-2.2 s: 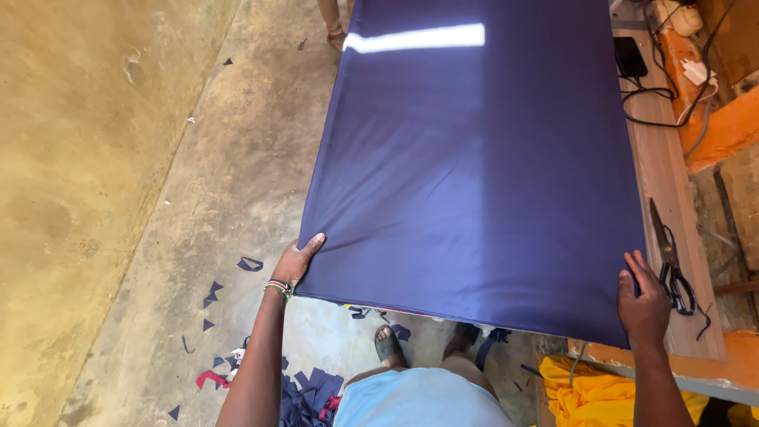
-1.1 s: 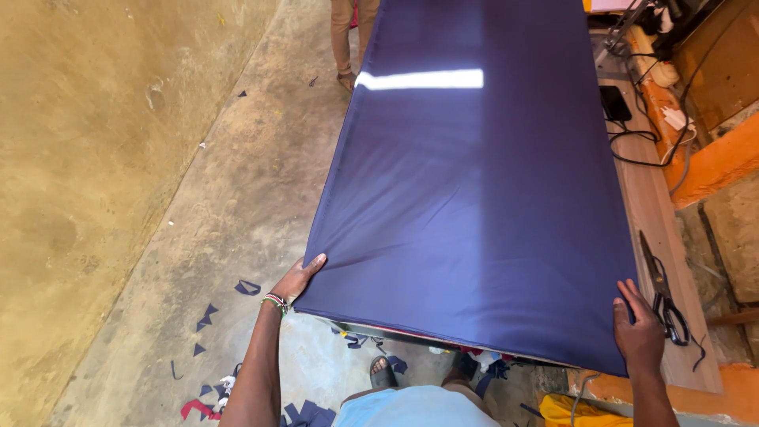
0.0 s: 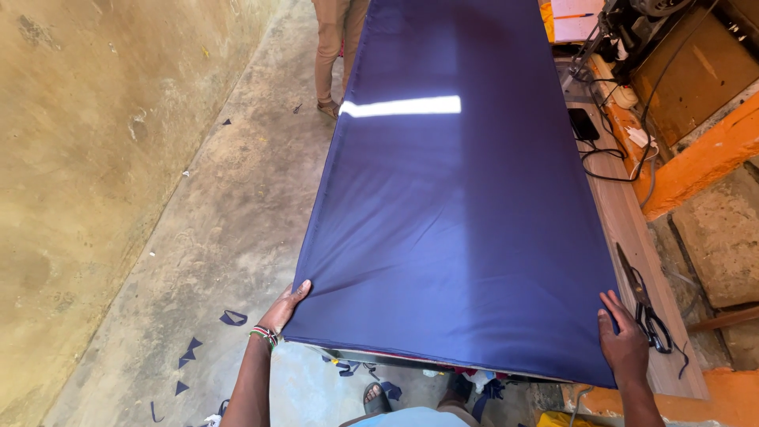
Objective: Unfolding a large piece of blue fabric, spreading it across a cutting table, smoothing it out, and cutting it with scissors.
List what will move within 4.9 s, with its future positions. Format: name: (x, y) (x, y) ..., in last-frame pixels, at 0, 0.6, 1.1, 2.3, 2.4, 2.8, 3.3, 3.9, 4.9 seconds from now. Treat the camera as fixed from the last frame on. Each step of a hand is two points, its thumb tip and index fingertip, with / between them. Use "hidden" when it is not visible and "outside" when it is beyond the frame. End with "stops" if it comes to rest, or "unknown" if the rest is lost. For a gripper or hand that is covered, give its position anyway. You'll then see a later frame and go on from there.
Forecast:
navy blue fabric sheet: (453, 199) (453, 202) (453, 202) (482, 185) (482, 188) (463, 183) (429, 183) (413, 186) (388, 178)
left hand: (308, 281)/(313, 282) (307, 281)/(313, 282) (307, 281)/(313, 283) (311, 277)/(317, 291) (311, 277)/(317, 291) (310, 277)/(321, 290) (304, 277)/(315, 273) (309, 277)/(306, 271) (281, 323)/(290, 303)
right hand: (602, 312)/(601, 295) (602, 312)/(600, 295) (602, 312)/(600, 294) (609, 310)/(607, 295) (609, 311)/(607, 296) (587, 309)/(587, 295) (278, 369)/(272, 350) (327, 350)/(330, 338) (263, 342)/(262, 337)

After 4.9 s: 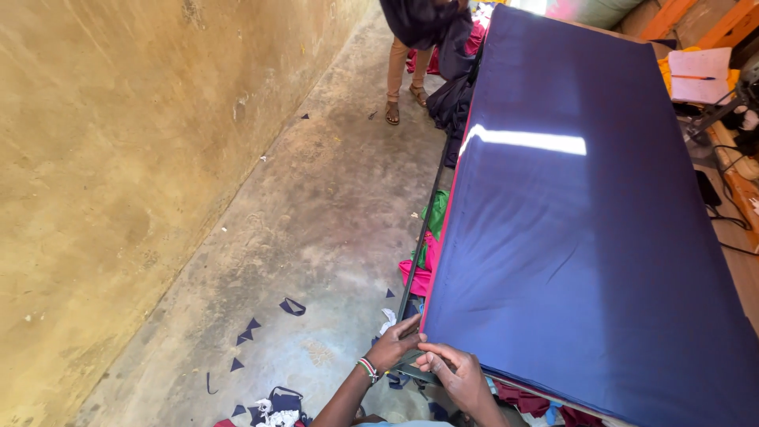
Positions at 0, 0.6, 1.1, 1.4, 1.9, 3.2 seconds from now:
navy blue fabric sheet: (581, 219) (569, 221) (591, 280) (572, 275) (577, 297) (607, 239)
left hand: (423, 334)/(420, 314) (359, 313)/(365, 314) (381, 313)/(388, 312) (436, 316)/(417, 301) (431, 320)/(422, 302) (301, 269)/(324, 270)
right hand: (429, 353)/(418, 347) (439, 337)/(428, 328) (423, 358)/(416, 347) (504, 356)/(498, 339) outside (606, 294)/(583, 284)

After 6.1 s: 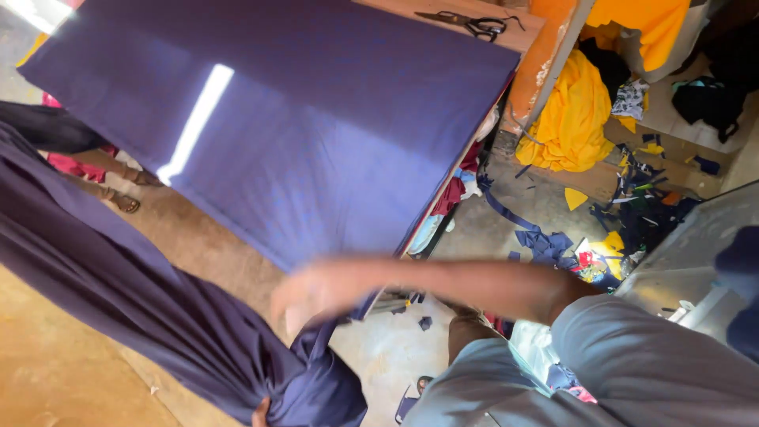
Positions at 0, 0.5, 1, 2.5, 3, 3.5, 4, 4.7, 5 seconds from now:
navy blue fabric sheet: (285, 130) (298, 113) (304, 92) (202, 313) stops
navy blue fabric sheet: hidden hidden (150, 262) (171, 325) (171, 308) (160, 318) (202, 339) (176, 366) (206, 384)
right hand: (298, 331)/(275, 322) (468, 58)/(465, 38) (488, 60)/(495, 26) (276, 390)/(275, 376) (266, 376)/(259, 373) (224, 358)/(226, 354) (338, 344)/(331, 334) outside outside

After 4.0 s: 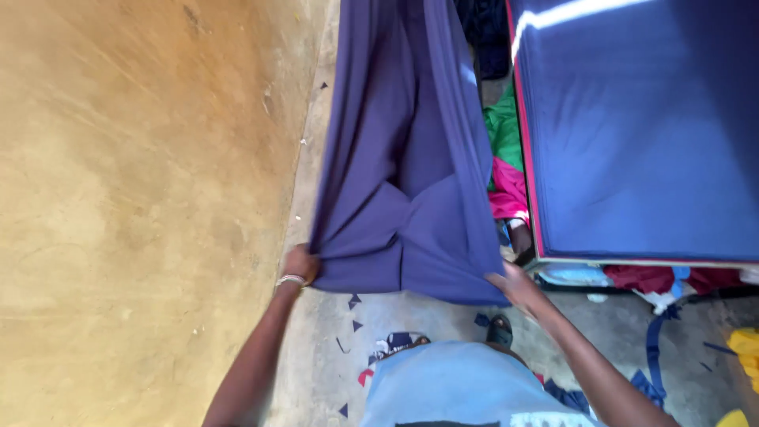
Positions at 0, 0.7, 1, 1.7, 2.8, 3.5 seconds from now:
navy blue fabric sheet: (403, 160) (403, 158) (414, 192) (418, 169) (395, 170) (392, 219)
left hand: (313, 256)/(315, 254) (408, 287)/(405, 280) (437, 303)/(433, 297) (423, 294)/(423, 292) (404, 307)/(411, 301) (383, 325)/(392, 323)
right hand: (484, 272)/(483, 260) (414, 322)/(412, 308) (440, 315)/(438, 309) (433, 335)/(442, 332) (414, 327)/(411, 321) (398, 344)/(388, 339)

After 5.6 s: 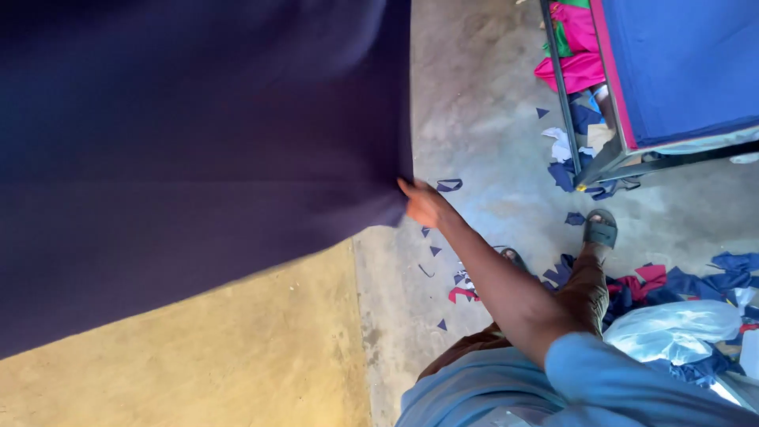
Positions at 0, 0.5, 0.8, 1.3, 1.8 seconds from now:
navy blue fabric sheet: (202, 142) (340, 40) outside outside outside
right hand: (389, 178)/(386, 171) (717, 184)/(726, 164) outside outside outside

